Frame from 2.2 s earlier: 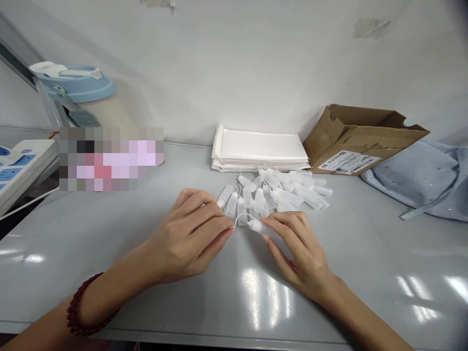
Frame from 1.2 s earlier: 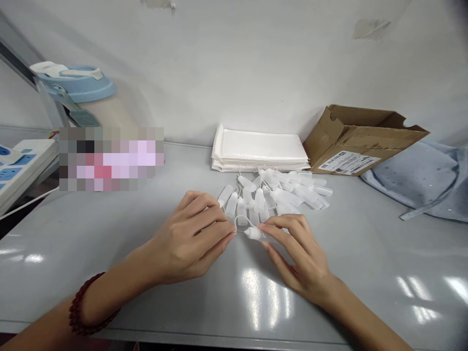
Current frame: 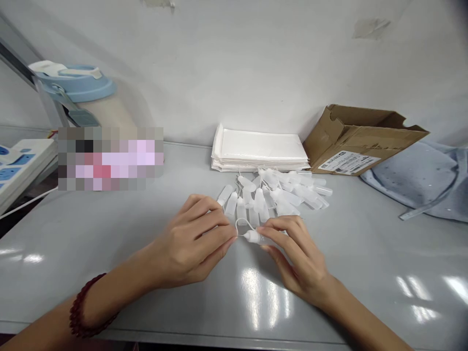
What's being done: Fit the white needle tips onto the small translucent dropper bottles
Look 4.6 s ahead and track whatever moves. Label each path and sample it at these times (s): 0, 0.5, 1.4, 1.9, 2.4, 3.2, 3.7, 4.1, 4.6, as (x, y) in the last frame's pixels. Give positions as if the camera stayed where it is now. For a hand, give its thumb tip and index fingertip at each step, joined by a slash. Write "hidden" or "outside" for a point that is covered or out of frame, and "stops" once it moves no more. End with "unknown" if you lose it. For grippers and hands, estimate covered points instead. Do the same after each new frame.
small translucent dropper bottle: (259, 237) (260, 241) (259, 244) (260, 237) (221, 182) (214, 193) stops
small translucent dropper bottle: hidden hidden hidden hidden hidden (264, 206) (266, 219) (262, 224) (259, 229)
left hand: (230, 236)/(234, 240) (232, 238)/(240, 244) (233, 244)/(241, 250) (236, 239)/(236, 239) (203, 194)/(198, 202) (210, 206)/(198, 215) (224, 216)/(226, 203) (224, 217)/(228, 220) (229, 225)/(235, 228)
right hand: (272, 243)/(258, 233) (274, 244)/(257, 236) (279, 249)/(259, 238) (274, 243)/(260, 233) (268, 230)/(261, 216) (268, 225)/(259, 219) (281, 229)/(275, 234) (280, 234)/(271, 242) (277, 239)/(269, 245)

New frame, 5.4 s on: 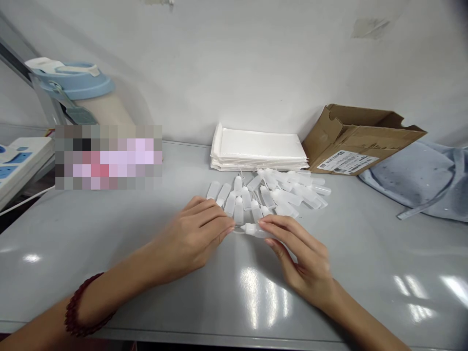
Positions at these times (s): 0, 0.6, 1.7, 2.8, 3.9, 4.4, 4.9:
small translucent dropper bottle: (257, 230) (259, 232) (253, 234) (216, 200) stops
small translucent dropper bottle: hidden hidden hidden (244, 212) (246, 231) (245, 232) (244, 235)
left hand: (227, 227)/(235, 232) (229, 230)/(238, 231) (227, 229)/(229, 236) (201, 215)/(189, 227) (220, 214)/(220, 231) (222, 217)/(219, 238) (223, 219)/(216, 239)
right hand: (275, 239)/(258, 228) (273, 241)/(257, 228) (265, 243)/(254, 230) (241, 218)/(242, 218) (247, 238)/(241, 229) (246, 239)/(240, 231) (244, 243)/(238, 234)

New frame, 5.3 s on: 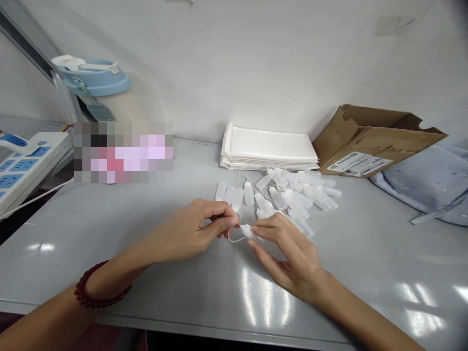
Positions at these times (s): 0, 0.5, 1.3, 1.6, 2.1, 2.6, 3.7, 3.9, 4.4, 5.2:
small translucent dropper bottle: (256, 234) (260, 232) (259, 232) (258, 230) (259, 227) (246, 222) (222, 191) (222, 190) hidden hidden
small translucent dropper bottle: hidden hidden hidden hidden hidden hidden (258, 196) (264, 199) (259, 211) (257, 217)
left hand: (238, 219)/(230, 237) (237, 218)/(232, 229) (237, 219)/(231, 232) (237, 219)/(231, 233) (235, 218)/(229, 229) (230, 226)/(220, 236) (219, 200)/(213, 207) (224, 203)/(221, 200) (225, 204)/(237, 193) (228, 208)/(242, 206)
right hand: (256, 242)/(251, 235) (259, 239)/(256, 232) (264, 241)/(254, 228) (263, 239)/(252, 226) (264, 237)/(254, 222) (251, 234)/(244, 216) (256, 213)/(255, 204) (269, 209)/(269, 210) (268, 219)/(268, 225) (264, 225)/(256, 214)

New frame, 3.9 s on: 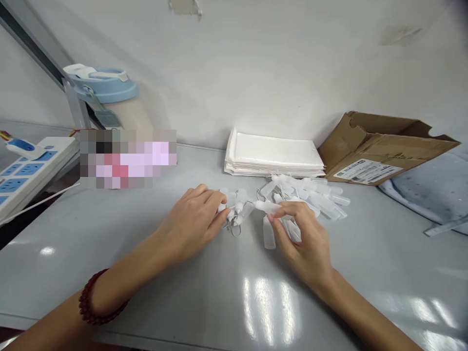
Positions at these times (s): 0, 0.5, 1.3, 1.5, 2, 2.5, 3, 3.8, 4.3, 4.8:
small translucent dropper bottle: (271, 208) (266, 221) (265, 228) (265, 230) (265, 230) (267, 232) (263, 231) (261, 224) (263, 231) (264, 229)
left hand: (228, 211)/(226, 208) (231, 213)/(243, 202) (234, 217)/(248, 215) (232, 218)/(245, 216) (232, 217)/(243, 216) (230, 217)/(242, 218) (227, 218)/(242, 218) (233, 217)/(238, 218) (236, 228)/(243, 233) (235, 223)/(240, 226)
right hand: (276, 218)/(276, 219) (275, 229)/(276, 236) (272, 236)/(263, 224) (273, 239)/(264, 226) (273, 240)/(264, 226) (276, 240)/(266, 226) (272, 239)/(261, 226) (267, 235)/(260, 220) (270, 239)/(260, 225) (271, 237)/(262, 223)

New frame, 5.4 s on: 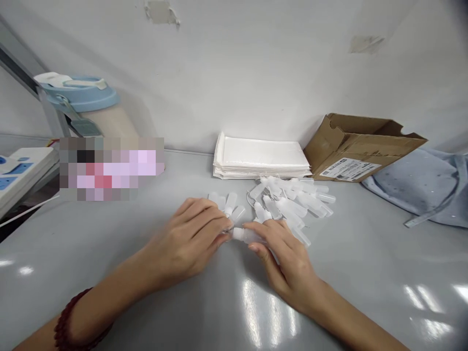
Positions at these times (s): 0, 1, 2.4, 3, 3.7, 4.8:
small translucent dropper bottle: (248, 235) (227, 191) (231, 206) stops
small translucent dropper bottle: hidden (262, 215) (264, 224) (261, 231) (256, 238) (258, 234)
left hand: (222, 230)/(227, 227) (208, 208)/(206, 219) (226, 228)/(226, 234) (225, 226)/(228, 220) (227, 230)/(232, 231) (229, 233)/(236, 225)
right hand: (257, 243)/(244, 230) (256, 225)/(257, 203) (265, 231)/(258, 222) (261, 237)/(252, 224) (257, 244)/(243, 232) (267, 240)/(241, 232)

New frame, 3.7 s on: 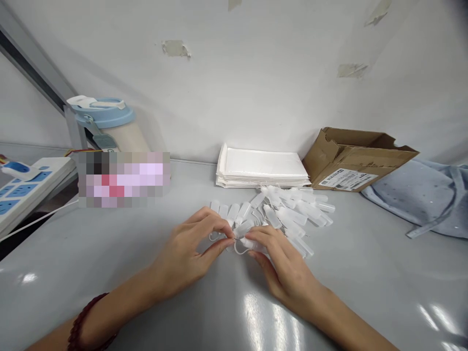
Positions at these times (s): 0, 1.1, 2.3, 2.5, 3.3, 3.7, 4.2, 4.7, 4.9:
small translucent dropper bottle: (257, 245) (258, 241) (260, 246) (258, 247) (257, 243) (255, 243) (238, 217) (234, 219) (234, 217)
left hand: (229, 237)/(233, 238) (231, 239)/(238, 232) (231, 234)/(236, 241) (232, 240)/(234, 247) (228, 245)/(240, 241) (227, 236)/(231, 242) (222, 232)/(215, 243) (223, 231)/(209, 247) (225, 232)/(209, 248)
right hand: (258, 251)/(244, 238) (267, 247)/(242, 238) (264, 253)/(241, 241) (261, 254)/(241, 242) (258, 251)/(245, 237) (256, 248)/(251, 233) (257, 241)/(264, 240) (264, 245)/(264, 244) (263, 248)/(265, 247)

